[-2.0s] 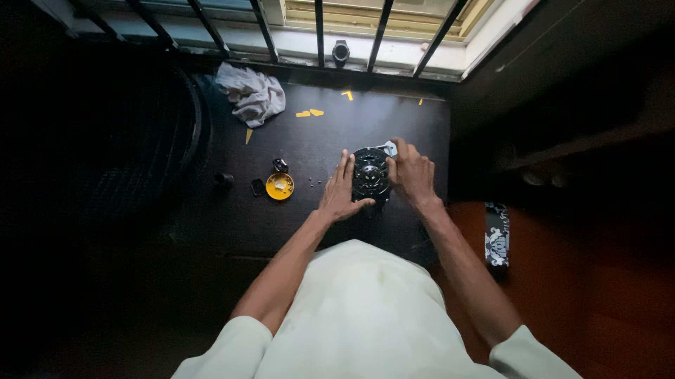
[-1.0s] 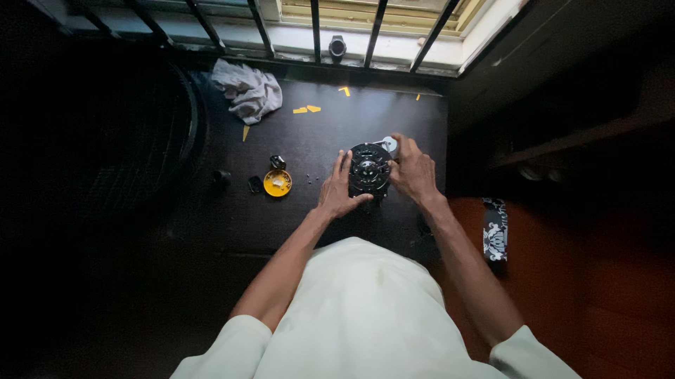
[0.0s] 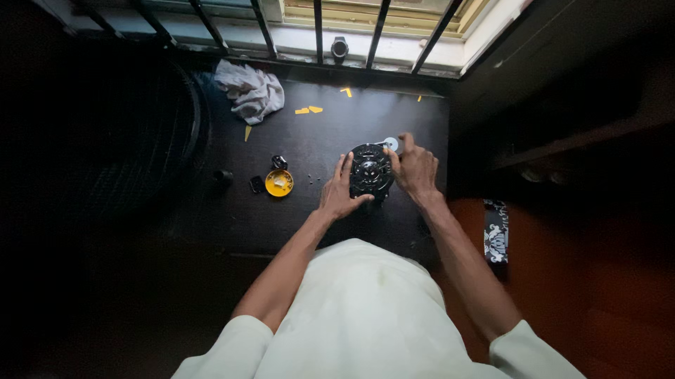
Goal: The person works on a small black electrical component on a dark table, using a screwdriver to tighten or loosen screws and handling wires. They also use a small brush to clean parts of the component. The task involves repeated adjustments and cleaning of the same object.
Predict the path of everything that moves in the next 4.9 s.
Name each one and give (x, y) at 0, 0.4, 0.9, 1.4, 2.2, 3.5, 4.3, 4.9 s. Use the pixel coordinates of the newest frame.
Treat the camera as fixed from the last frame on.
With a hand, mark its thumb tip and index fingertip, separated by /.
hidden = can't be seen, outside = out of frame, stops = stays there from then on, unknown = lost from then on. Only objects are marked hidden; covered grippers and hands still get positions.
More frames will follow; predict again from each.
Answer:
black-handled screwdriver: hidden hidden hidden hidden hidden (400, 158) (378, 162) (378, 162)
left hand: (372, 199)/(348, 152) (374, 200)/(357, 156) (376, 201)/(365, 163) (374, 201)/(368, 163) (373, 200)/(366, 164) (367, 182)/(344, 161) stops
right hand: (388, 152)/(401, 140) (389, 154)/(399, 137) (391, 158)/(403, 137) (392, 165)/(394, 137) (392, 164)/(392, 140) (389, 156)/(388, 157) (370, 169)/(381, 169) (368, 172)/(378, 166)

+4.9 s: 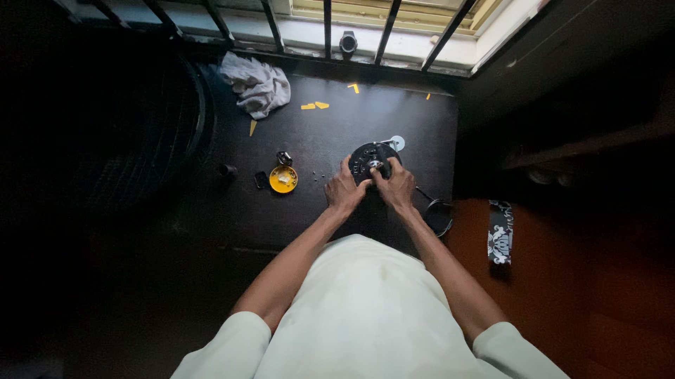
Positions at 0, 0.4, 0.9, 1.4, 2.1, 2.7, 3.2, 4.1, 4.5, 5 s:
small metal screw: hidden hidden hidden (327, 178) (359, 175) (364, 179) (363, 178) (363, 177) (359, 170) hidden
left hand: (371, 181)/(347, 153) (321, 173)/(317, 171) (315, 182)/(310, 177) (326, 175)/(328, 182) (359, 174)/(360, 184) (360, 177)/(361, 183) (360, 176)/(361, 180) (360, 175)/(362, 181) (357, 169)/(355, 174) (358, 169)/(354, 166)
right hand: (373, 169)/(383, 163) (376, 171)/(381, 166) (384, 176)/(390, 170) (382, 176)/(391, 175) (364, 175)/(361, 169) (366, 179)/(365, 179) (366, 178)/(364, 176) (368, 176)/(365, 174) (374, 176)/(374, 173) (376, 175)/(376, 172)

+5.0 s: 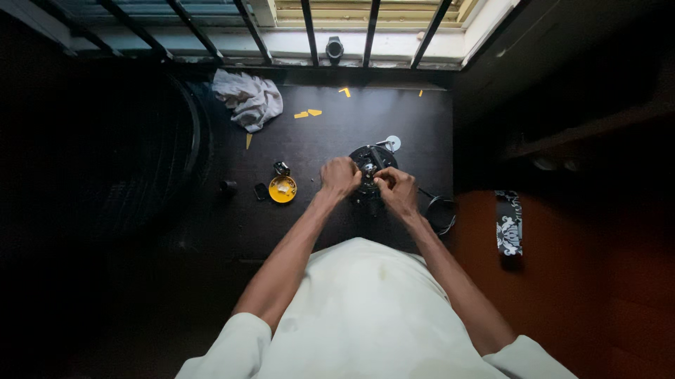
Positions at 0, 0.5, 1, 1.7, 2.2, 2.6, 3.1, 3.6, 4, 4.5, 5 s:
black-handled screwdriver: (379, 160) (378, 160) (376, 158) (378, 161) (379, 161) (379, 161) (398, 164) (388, 156) (380, 157) stops
right hand: (377, 179)/(378, 176) (383, 175)/(382, 173) (385, 168)/(389, 163) (381, 173)/(386, 164) (381, 174)/(388, 166) (380, 175)/(387, 166) (393, 162)/(392, 163) (374, 158)/(378, 152) (369, 162)/(370, 154) stops

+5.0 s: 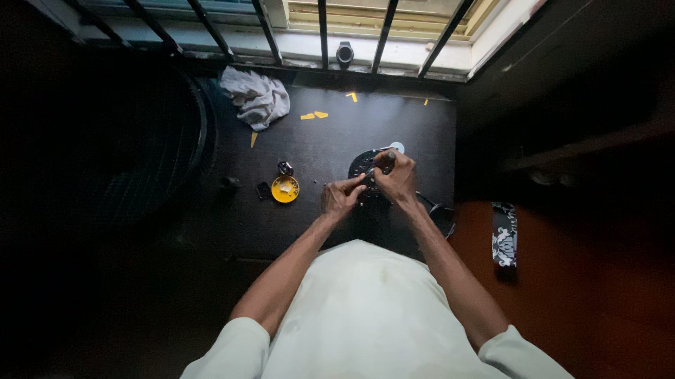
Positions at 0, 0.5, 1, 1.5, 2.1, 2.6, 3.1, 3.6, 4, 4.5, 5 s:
black-handled screwdriver: (386, 161) (387, 160) (387, 159) (388, 159) (384, 163) (380, 163) (375, 163) stops
right hand: (377, 166)/(377, 160) (378, 166)/(377, 159) (376, 165)/(377, 159) (379, 166)/(378, 160) (379, 169)/(373, 162) (367, 166)/(375, 159) (354, 169)/(375, 165) (372, 165)/(372, 161) (369, 164)/(372, 160) (370, 177)/(362, 172) (363, 166)/(370, 158)

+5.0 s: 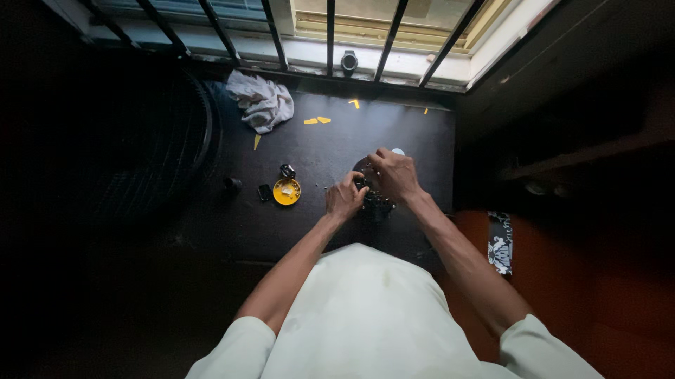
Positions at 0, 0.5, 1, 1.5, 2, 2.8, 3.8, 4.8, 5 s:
right hand: (367, 171)/(374, 164) (377, 169)/(377, 159) (373, 177)/(372, 167) (377, 169)/(373, 160) (379, 174)/(374, 167) (377, 174)/(370, 153) (375, 172)/(376, 154) (370, 169)/(376, 148) (375, 173)/(369, 147)

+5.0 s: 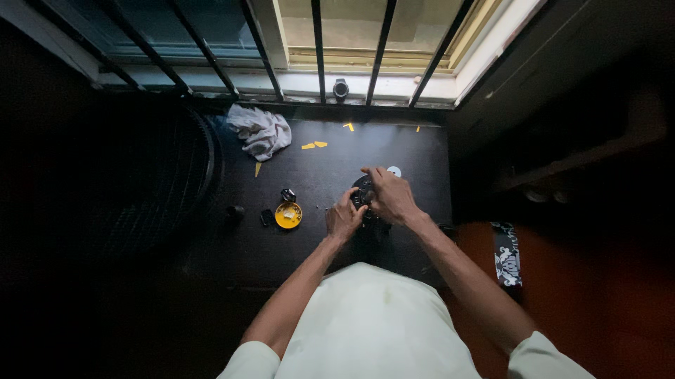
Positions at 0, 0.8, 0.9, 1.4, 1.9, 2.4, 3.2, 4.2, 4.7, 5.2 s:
right hand: (373, 193)/(365, 169) (364, 186)/(371, 181) (367, 188)/(378, 183) (366, 189)/(367, 179) stops

